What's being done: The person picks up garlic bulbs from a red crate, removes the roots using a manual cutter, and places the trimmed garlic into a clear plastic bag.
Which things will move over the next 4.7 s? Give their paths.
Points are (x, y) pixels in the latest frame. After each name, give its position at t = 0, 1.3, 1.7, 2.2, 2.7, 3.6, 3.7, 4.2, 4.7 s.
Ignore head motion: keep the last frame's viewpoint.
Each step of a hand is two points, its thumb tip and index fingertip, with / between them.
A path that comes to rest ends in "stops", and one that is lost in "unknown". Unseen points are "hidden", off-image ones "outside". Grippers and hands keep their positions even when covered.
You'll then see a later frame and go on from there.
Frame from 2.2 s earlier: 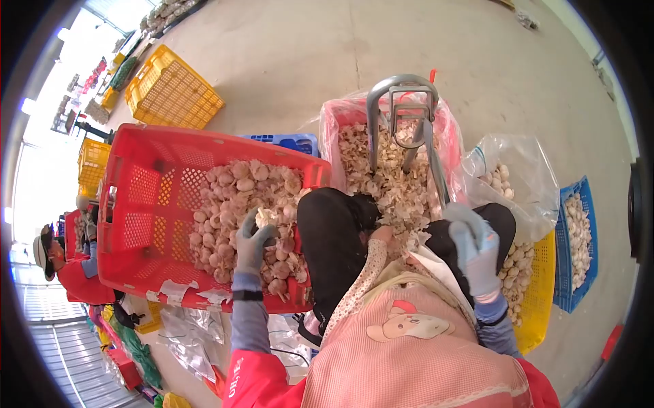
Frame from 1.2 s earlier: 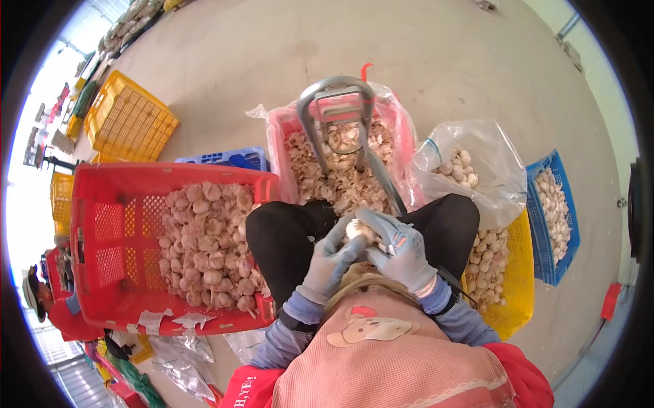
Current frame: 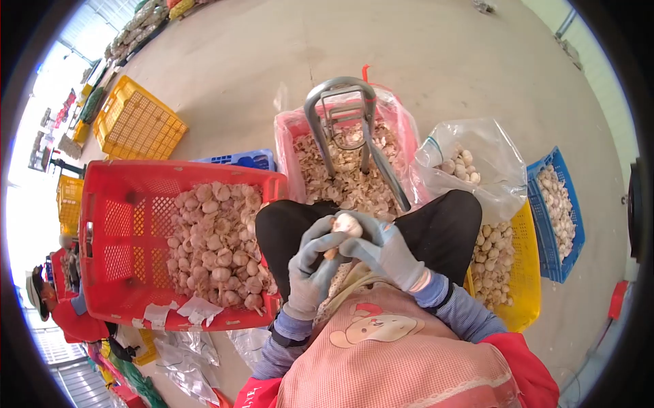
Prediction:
garlic bulb: (346, 226) (352, 163) (357, 177) (387, 216) (394, 235) (389, 263) (398, 246) (399, 239) (371, 241)
piece of garlic husk: hidden hidden hidden hidden hidden (377, 240) (360, 224) (368, 248) (350, 249)
left hand: (343, 258)/(341, 235) (355, 165)/(355, 162) (358, 179)/(358, 171) (381, 225)/(386, 223) (399, 245)/(392, 234) (379, 252)/(382, 246) (367, 235)/(374, 228) (379, 250)/(374, 232) (366, 257)/(369, 224)
right hand: (342, 246)/(340, 218) (394, 196)/(392, 192) (391, 185)/(398, 162) (393, 206)/(381, 217) (410, 216)/(389, 240) (399, 246)/(383, 261) (403, 244)/(387, 245) (399, 238)/(391, 247) (416, 241)/(418, 225)

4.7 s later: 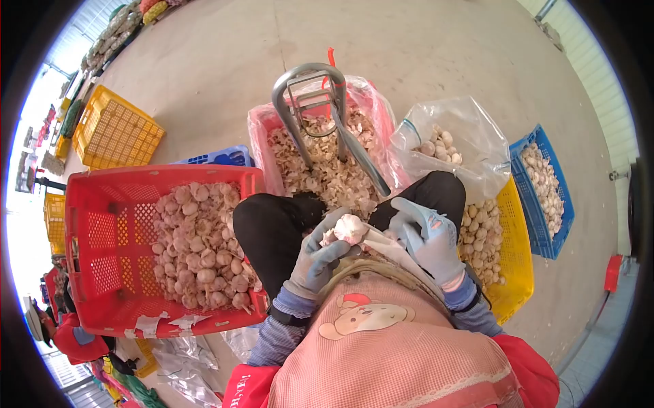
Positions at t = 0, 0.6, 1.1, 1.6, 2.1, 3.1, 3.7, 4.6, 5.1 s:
metal cutter lever handle: (366, 163) (366, 163) (366, 163) (366, 163) (366, 163) (354, 148) (361, 154) (361, 150) (361, 146)
garlic bulb: (349, 228) (437, 165) hidden hidden hidden hidden hidden hidden hidden
garlic bulb: hidden hidden hidden (237, 224) (216, 229) (325, 188) (324, 152) (324, 178) (327, 159)
piece of garlic husk: (328, 239) (342, 246) hidden hidden hidden hidden hidden hidden hidden
left hand: (346, 245)/(347, 212) (357, 250)/(351, 236) (190, 245)/(188, 238) (231, 236)/(219, 216) (220, 231)/(210, 227) (335, 197)/(317, 173) (336, 154)/(317, 142) (304, 167)/(325, 167) (310, 162)/(332, 156)
right hand: (396, 225)/(397, 208) (451, 181)/(431, 178) (386, 202)/(367, 210) (369, 206)/(355, 216) (375, 214)/(363, 219) (363, 169)/(371, 154) (369, 184)/(368, 187) (377, 183)/(375, 188) (378, 184)/(374, 190)

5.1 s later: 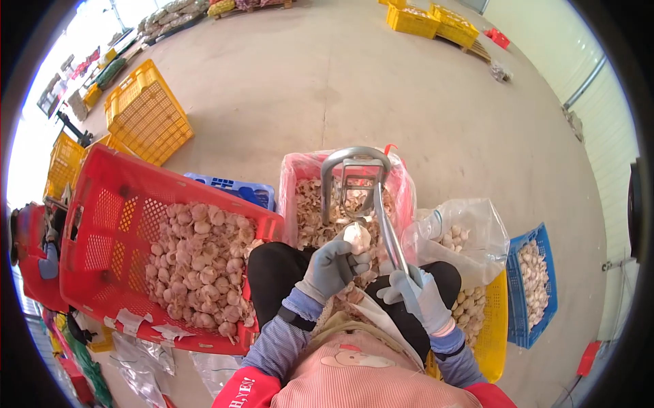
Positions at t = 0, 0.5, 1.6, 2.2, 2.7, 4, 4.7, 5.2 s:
garlic bulb: (357, 238) (350, 226) hidden hidden hidden hidden hidden hidden
garlic bulb: hidden hidden hidden (253, 261) (354, 227) (349, 237) (354, 229) (360, 269)
left hand: (343, 238)/(362, 237) (335, 223)/(351, 221) (233, 262)/(228, 256) (249, 267)/(242, 240) (363, 240)/(329, 199) (349, 241)/(347, 229) (339, 217)/(354, 225) (346, 262)/(354, 258)
right hand: (396, 273)/(389, 276) (388, 272)/(384, 273) (376, 253)/(378, 248) (375, 258)/(382, 261) (385, 280)/(385, 280) (379, 265)/(388, 260) (394, 280)/(395, 282) (370, 285)/(382, 264)

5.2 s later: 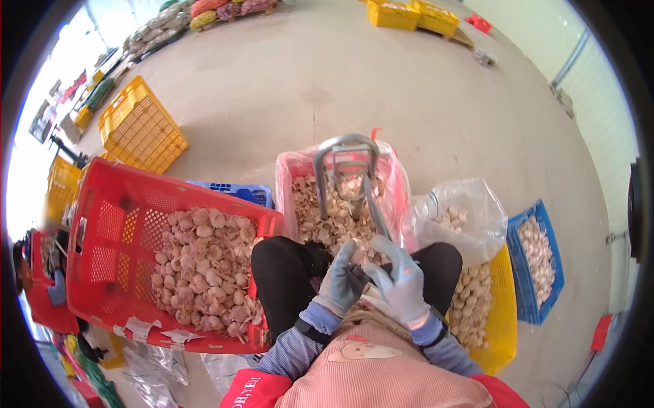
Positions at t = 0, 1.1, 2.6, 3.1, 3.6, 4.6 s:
metal cutter lever handle: (377, 216) (377, 216) (373, 221) (387, 215) (376, 211) (384, 228)
garlic bulb: (360, 252) (383, 273) hidden hidden hidden hidden
garlic bulb: hidden hidden (272, 270) (345, 244) (355, 224) (382, 272)
left hand: (345, 248)/(353, 244) (376, 284)/(379, 277) (246, 268)/(268, 251) (334, 236)/(349, 236) (347, 224)/(355, 214) (359, 287)/(368, 274)
right hand: (370, 265)/(380, 243) (396, 266)/(382, 277) (372, 261)/(387, 233) (399, 248)/(393, 256) (378, 236)/(386, 221) (386, 282)/(381, 265)

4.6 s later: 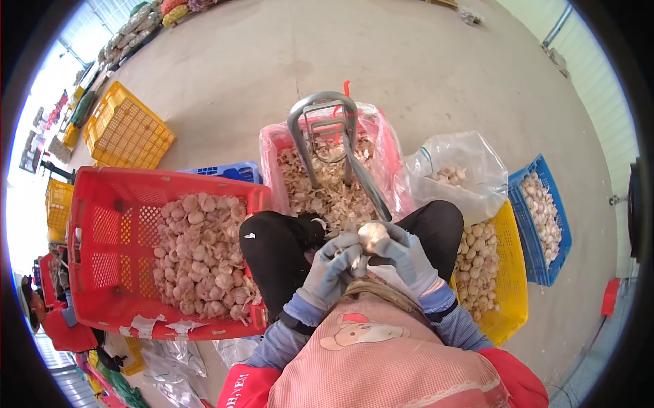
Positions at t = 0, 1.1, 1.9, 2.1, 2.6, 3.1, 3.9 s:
garlic bulb: (373, 236) (334, 201) (335, 177) (334, 176) (362, 214) (390, 244) (367, 263)
left hand: (348, 254)/(358, 239) (341, 209)/(328, 185) (334, 181)/(334, 171) (329, 178)/(333, 171) (369, 228)/(360, 206) (360, 256)/(365, 250) (358, 247)/(360, 254)
right hand: (377, 246)/(372, 228) (361, 206)/(366, 204) (373, 207)/(369, 204) (368, 209)/(369, 203) (378, 218)/(370, 203) (396, 221)/(381, 246) (356, 271)/(363, 244)

